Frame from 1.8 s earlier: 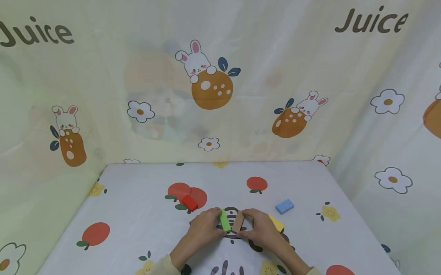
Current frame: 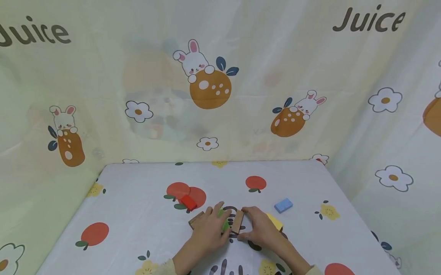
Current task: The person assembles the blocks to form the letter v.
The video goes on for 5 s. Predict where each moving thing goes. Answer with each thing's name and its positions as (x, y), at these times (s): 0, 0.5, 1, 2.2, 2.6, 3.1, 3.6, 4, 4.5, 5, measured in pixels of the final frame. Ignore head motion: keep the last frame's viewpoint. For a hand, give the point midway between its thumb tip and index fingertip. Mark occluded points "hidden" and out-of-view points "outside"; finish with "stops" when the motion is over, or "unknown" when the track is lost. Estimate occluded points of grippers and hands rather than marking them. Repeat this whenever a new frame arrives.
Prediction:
blue block: (283, 205) (283, 205) (283, 205) (283, 206) (283, 205) (283, 205) (283, 205) (283, 205) (279, 204) (273, 202)
left hand: (238, 218) (244, 228) (244, 233) stops
right hand: (247, 220) (253, 216) (259, 210) (283, 202) (290, 202) (290, 204) (290, 204) (290, 204) (286, 202) (280, 201)

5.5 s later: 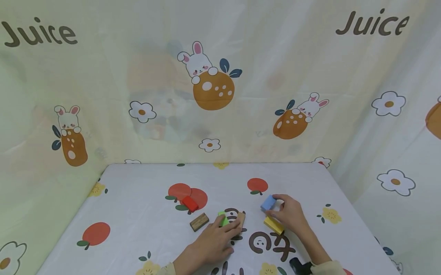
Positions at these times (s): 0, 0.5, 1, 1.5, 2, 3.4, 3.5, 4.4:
blue block: (269, 203) (264, 202) (258, 202) (254, 204) (250, 204) (246, 204) stops
right hand: (276, 202) (271, 202) (266, 202) (261, 203) (257, 203) (253, 204) stops

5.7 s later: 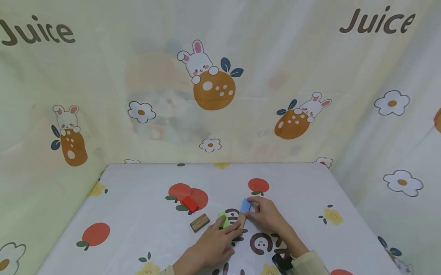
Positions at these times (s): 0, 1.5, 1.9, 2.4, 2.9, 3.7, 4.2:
right hand: (253, 205) (268, 212) (272, 217) (279, 222) (281, 222) (280, 223) (278, 220)

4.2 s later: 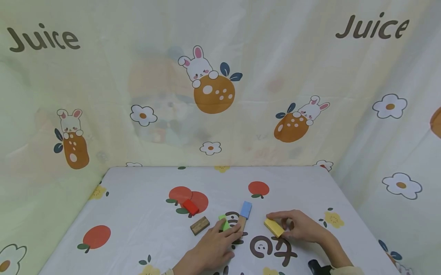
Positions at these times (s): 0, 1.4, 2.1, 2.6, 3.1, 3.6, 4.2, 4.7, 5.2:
yellow block: (274, 227) (264, 210) (260, 203) (259, 200) (256, 198) (253, 196) stops
right hand: (278, 223) (270, 208) (267, 201) (266, 199) (263, 197) (260, 194) stops

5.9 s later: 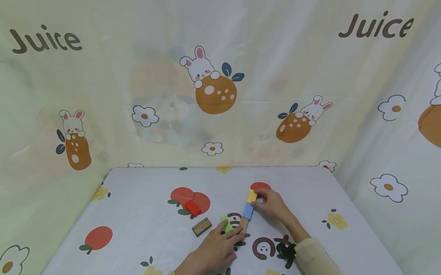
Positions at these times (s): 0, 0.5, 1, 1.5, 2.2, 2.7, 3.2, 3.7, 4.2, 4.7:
right hand: (259, 196) (259, 196) (259, 196) (259, 197) (259, 197) (259, 199) (254, 208) (251, 211) stops

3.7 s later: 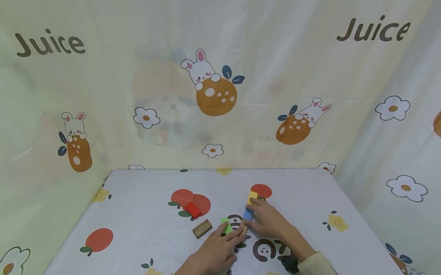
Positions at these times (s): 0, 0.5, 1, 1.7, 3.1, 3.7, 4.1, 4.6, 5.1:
left hand: (250, 245) (250, 244) (250, 244) (250, 244) (237, 235) (219, 226) (212, 224) stops

